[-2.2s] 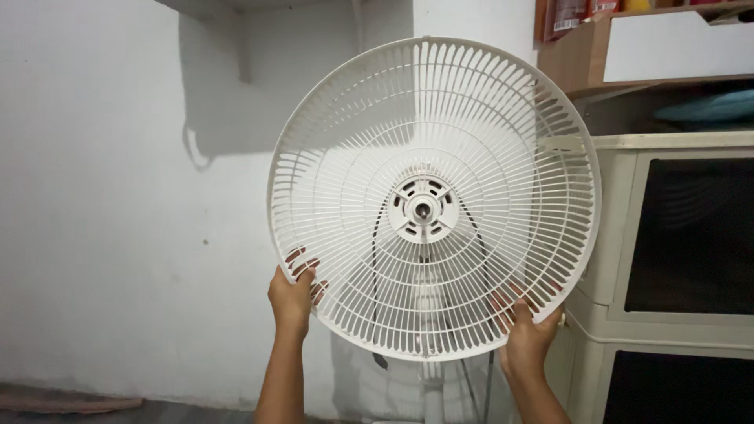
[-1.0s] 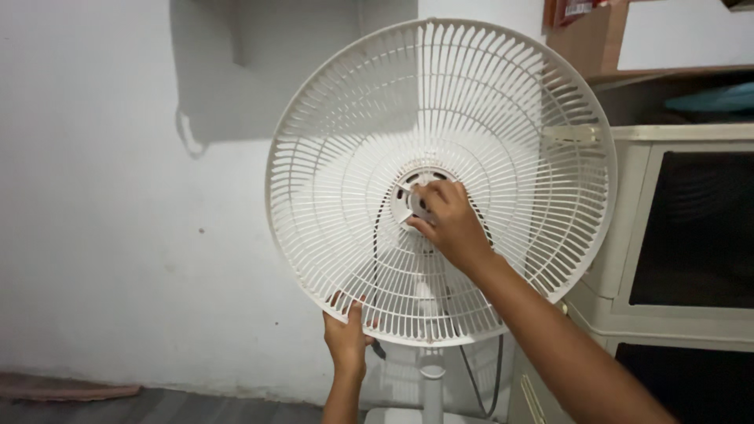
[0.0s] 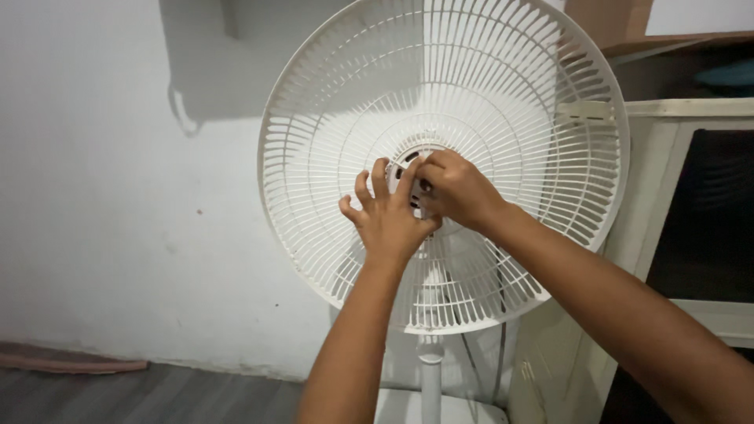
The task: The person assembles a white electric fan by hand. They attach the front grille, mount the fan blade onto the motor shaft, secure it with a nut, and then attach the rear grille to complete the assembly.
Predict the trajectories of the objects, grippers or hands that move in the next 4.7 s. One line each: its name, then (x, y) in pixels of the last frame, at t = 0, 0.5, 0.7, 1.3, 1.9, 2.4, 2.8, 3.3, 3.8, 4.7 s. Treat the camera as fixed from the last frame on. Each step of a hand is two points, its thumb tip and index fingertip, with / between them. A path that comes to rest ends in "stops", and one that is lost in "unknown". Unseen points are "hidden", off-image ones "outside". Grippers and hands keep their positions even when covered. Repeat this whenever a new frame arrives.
left hand: (435, 223)/(419, 163) (447, 216)/(418, 160) (447, 222)/(413, 161) (438, 199)/(413, 153) (438, 197)/(409, 153) (446, 212)/(416, 165) (396, 251)/(378, 188) (186, 419)/(166, 365) outside outside
right hand: (425, 198)/(420, 178) (424, 200)/(420, 177) (421, 202)/(417, 178) (421, 185)/(424, 171) (420, 192)/(421, 176) (420, 191)/(424, 166) (399, 242)/(419, 216) (230, 414)/(226, 388) outside outside

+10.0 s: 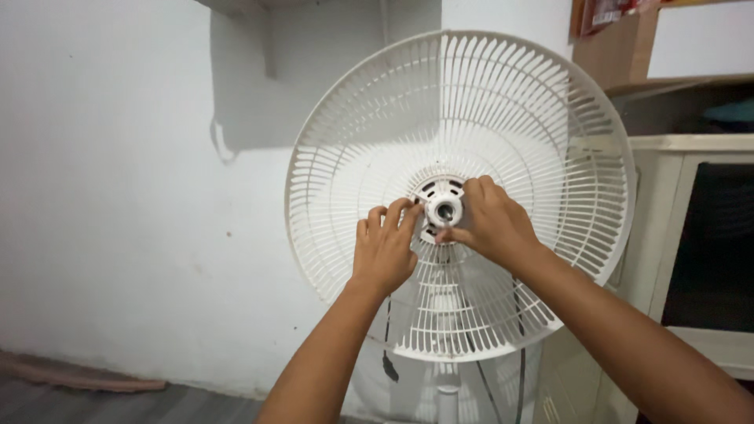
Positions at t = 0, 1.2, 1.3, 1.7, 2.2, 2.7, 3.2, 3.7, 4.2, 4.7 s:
left hand: (403, 252)/(419, 205) (405, 253)/(419, 209) (404, 252)/(417, 209) (408, 249)/(411, 206) (405, 248)/(409, 205) (405, 247)/(408, 205) (409, 247)/(412, 201) (418, 257)/(413, 202) (421, 256)/(414, 203) (362, 232)/(324, 201)
right hand: (437, 243)/(471, 199) (458, 246)/(476, 222) (466, 250)/(493, 229) (441, 238)/(456, 200) (434, 234)/(457, 201) (438, 235)/(452, 205) (442, 235)/(426, 202) (439, 236)/(434, 198) (443, 233)/(434, 196) (426, 227)/(468, 205)

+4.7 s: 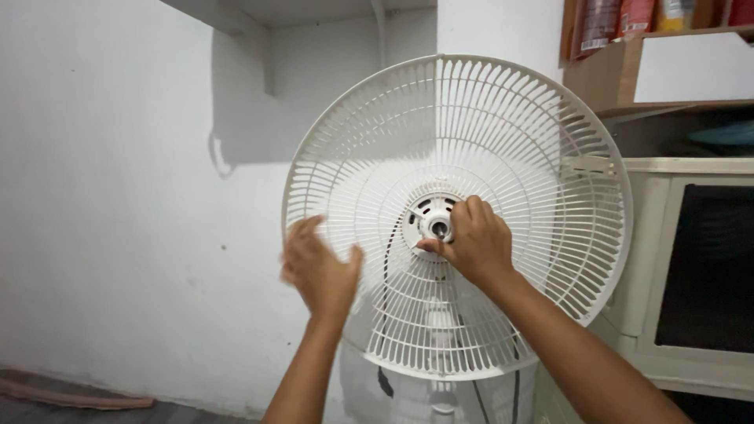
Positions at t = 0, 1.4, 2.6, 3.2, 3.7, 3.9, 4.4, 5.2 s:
white rear fan grille: (454, 220) (454, 220) (438, 221) (439, 222) (442, 219) (441, 220) stops
left hand: (355, 251)/(318, 221) (292, 264)/(263, 235) (432, 265)/(427, 203) (430, 269)/(422, 197) (428, 271)/(424, 197) stops
right hand: (418, 246)/(458, 225) (418, 239)/(450, 220) (432, 253)/(436, 211) (428, 246)/(454, 221) (427, 245)/(450, 221) (426, 243)/(456, 220) (432, 250)/(434, 220) (432, 249)/(449, 218)

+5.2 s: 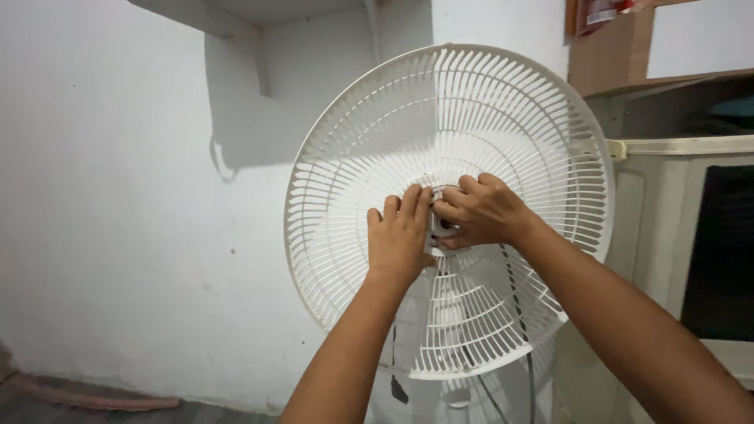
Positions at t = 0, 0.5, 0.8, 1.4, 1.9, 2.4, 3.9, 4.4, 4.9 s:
white plastic ring nut: (444, 221) (440, 223) (440, 222) (450, 223) (453, 223) (470, 215) stops
left hand: (430, 264)/(425, 187) (428, 266)/(425, 190) (429, 264)/(426, 187) (429, 270)/(426, 193) (422, 276)/(422, 200) (422, 270)/(423, 201) outside outside outside
right hand: (438, 239)/(454, 205) (428, 238)/(461, 208) (426, 230)/(462, 212) (439, 240)/(464, 220) (441, 243)/(460, 226) (453, 263)/(464, 246) outside outside outside

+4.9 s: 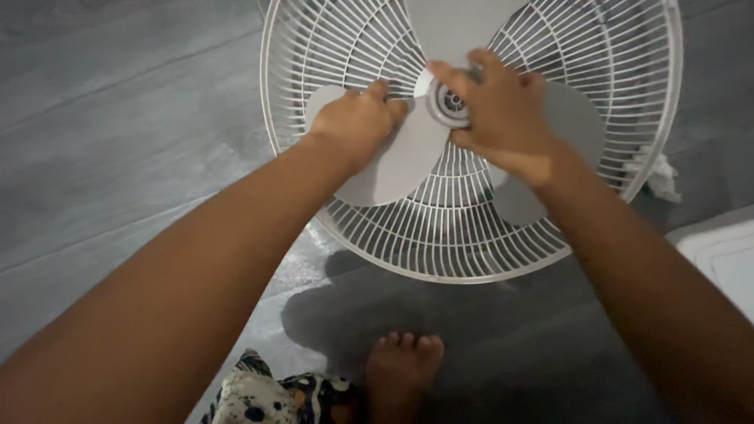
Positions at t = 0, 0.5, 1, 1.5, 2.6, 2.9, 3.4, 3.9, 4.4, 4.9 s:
grey three-blade fan propeller: (455, 100) (588, 55) hidden hidden hidden hidden hidden hidden hidden hidden
left hand: (376, 130)/(401, 107) outside unknown
right hand: (452, 141)/(436, 70) (542, 102)/(552, 24) unknown

